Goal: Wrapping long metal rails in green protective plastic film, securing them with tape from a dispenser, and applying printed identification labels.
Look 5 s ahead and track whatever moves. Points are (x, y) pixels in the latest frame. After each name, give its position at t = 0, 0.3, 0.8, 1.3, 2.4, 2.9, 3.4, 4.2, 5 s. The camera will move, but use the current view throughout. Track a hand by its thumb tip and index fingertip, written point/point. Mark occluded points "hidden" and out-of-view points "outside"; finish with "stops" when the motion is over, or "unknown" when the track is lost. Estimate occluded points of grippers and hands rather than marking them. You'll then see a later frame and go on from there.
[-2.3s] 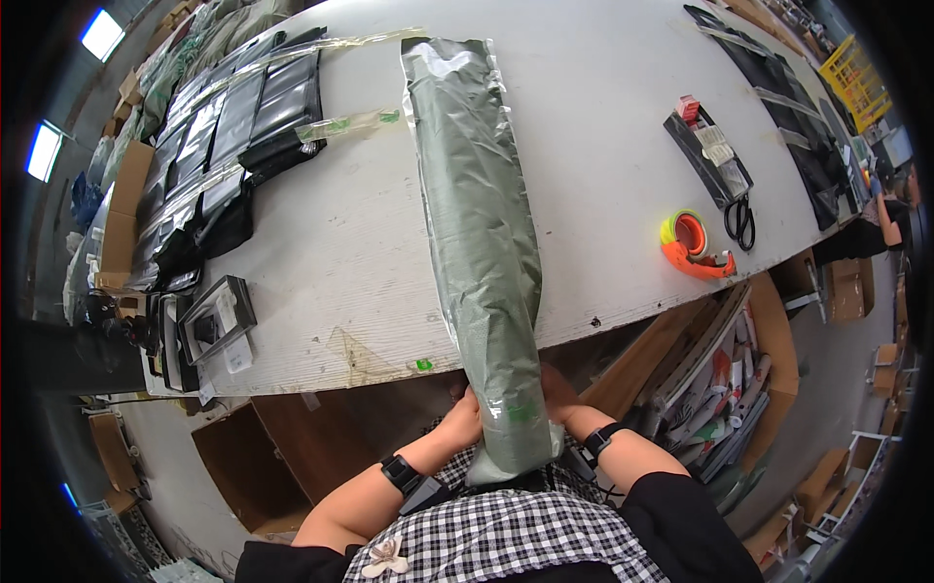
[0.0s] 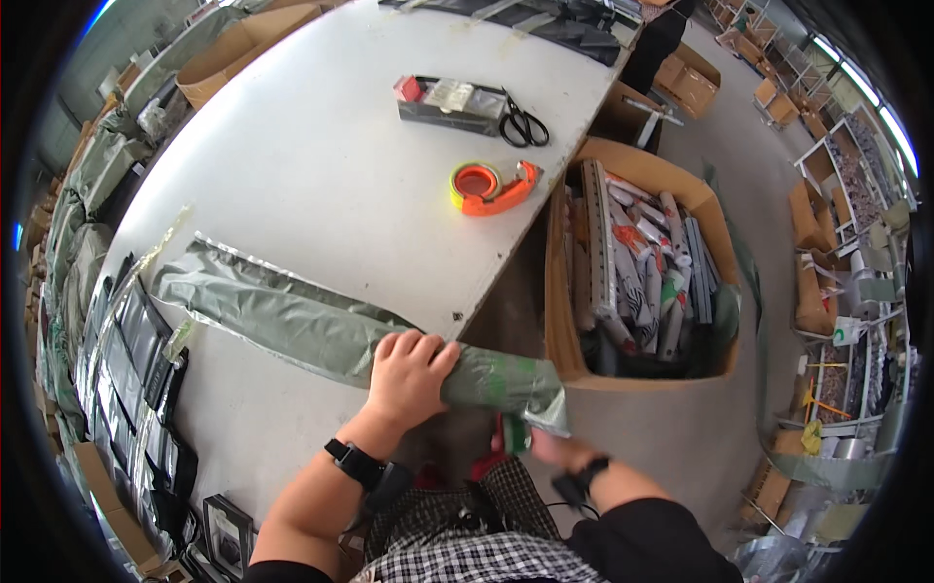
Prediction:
long package wrapped in green film: (358, 338) (344, 342) (343, 338) (353, 333) (327, 329) (339, 344) (232, 355) (335, 338) (361, 345)
red dispenser with green tape: (512, 434) (570, 310) (599, 392) (576, 453) (419, 262) stops
left hand: (442, 396)/(456, 347) (433, 398)/(446, 351) (432, 395)/(448, 349) (438, 395)/(456, 346) (490, 387)/(484, 351) (223, 296)/(223, 303) (267, 520)/(257, 499) (390, 455)/(388, 448) (419, 463)/(418, 466)
right hand: (522, 407)/(499, 411) (650, 285)/(552, 279) (670, 371)/(586, 361) (634, 487)/(569, 429) (545, 354)/(522, 370) (590, 364)/(582, 357) (297, 181)/(290, 154) (472, 393)/(464, 397) (479, 397)/(499, 403)

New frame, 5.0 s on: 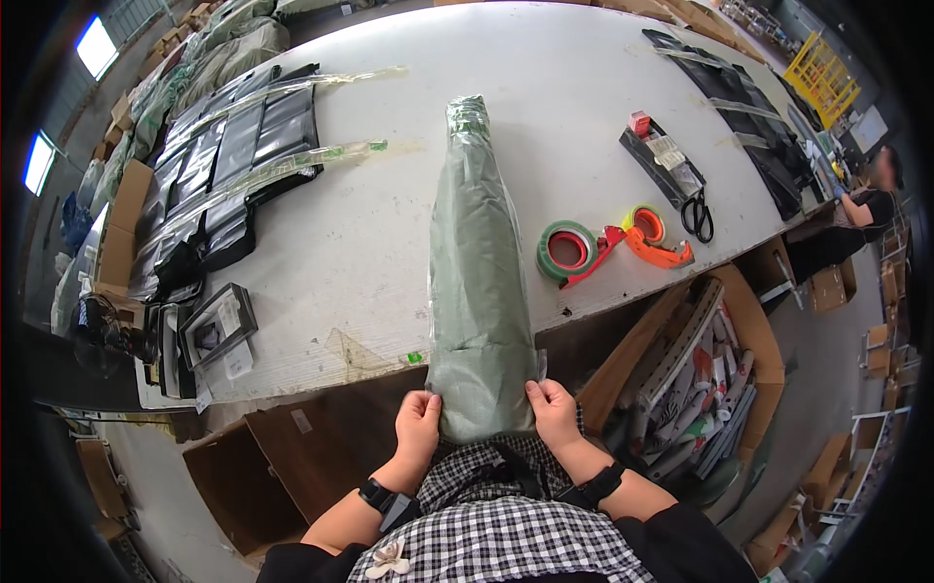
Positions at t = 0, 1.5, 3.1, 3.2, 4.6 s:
long package wrapped in green film: (479, 277) (487, 272) (494, 273) (494, 273) (502, 266)
orange dispenser with yellow tape: (652, 238) (650, 236) (543, 370) (545, 370) (534, 418)
left hand: (438, 397)/(434, 399) (510, 412)/(505, 407) (454, 382)/(466, 361) (458, 379)/(482, 347) (533, 365)/(582, 345)
right hand: (528, 385)/(537, 401) (634, 261)/(644, 231) (560, 363)/(538, 361) (561, 363)/(538, 360) (593, 408)/(563, 389)

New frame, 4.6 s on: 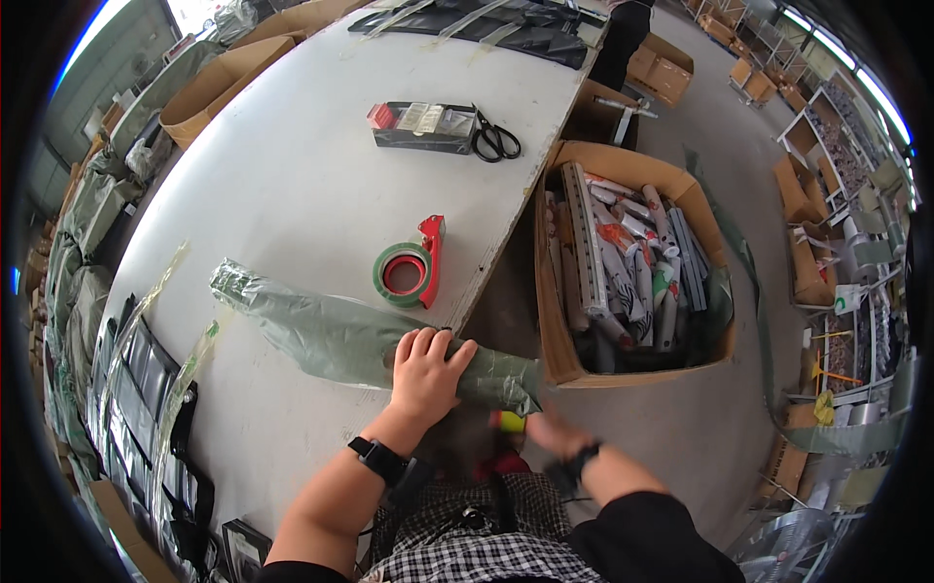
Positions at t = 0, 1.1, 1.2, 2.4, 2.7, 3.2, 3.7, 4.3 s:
long package wrapped in green film: (365, 344) (367, 341) (362, 342) (286, 344) stops
orange dispenser with yellow tape: (508, 426) (572, 277) (539, 242) (482, 164) stops
white printed label: (284, 569) (284, 569) (284, 569) (284, 569) (286, 566) (281, 561) (266, 547) (318, 405)
left hand: (465, 391)/(483, 343) (470, 408)/(484, 355) (520, 429)/(531, 377) (313, 555)/(298, 558) (307, 557)/(299, 560) (296, 563)/(297, 566) (324, 574)/(312, 574) (358, 467)/(359, 463)
right hand: (548, 374)/(512, 380) (545, 305)/(559, 279) (532, 275)/(535, 250) (438, 431)/(437, 427) (332, 526)/(323, 518) (331, 557)/(303, 556) (314, 545)/(306, 540) (348, 418)/(336, 410)

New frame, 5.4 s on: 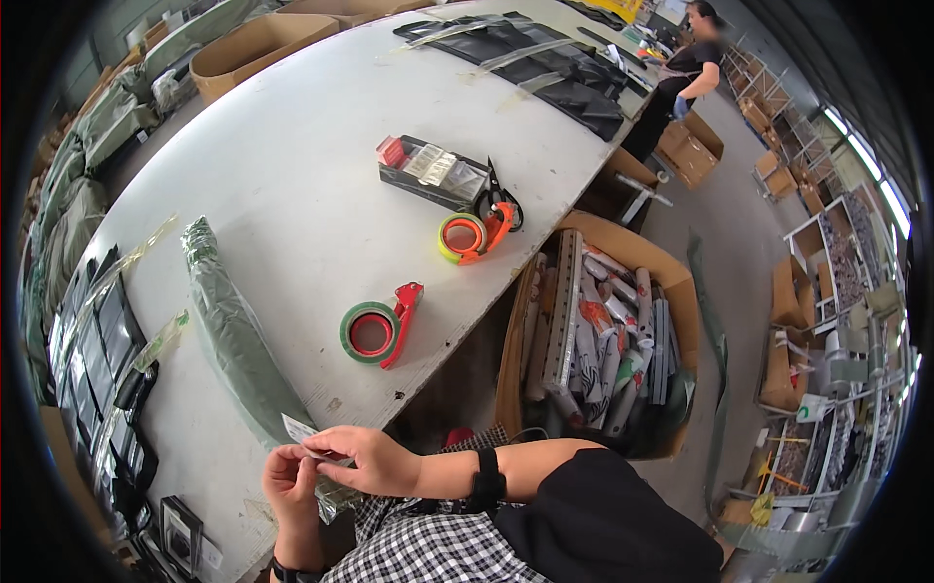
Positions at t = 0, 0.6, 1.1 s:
white printed label: (306, 437) (333, 440) (194, 354)
left hand: (309, 458)/(303, 456) (288, 507)/(282, 506) outside
right hand: (323, 471)/(306, 442) (355, 411)/(347, 411) (223, 355)/(215, 358)

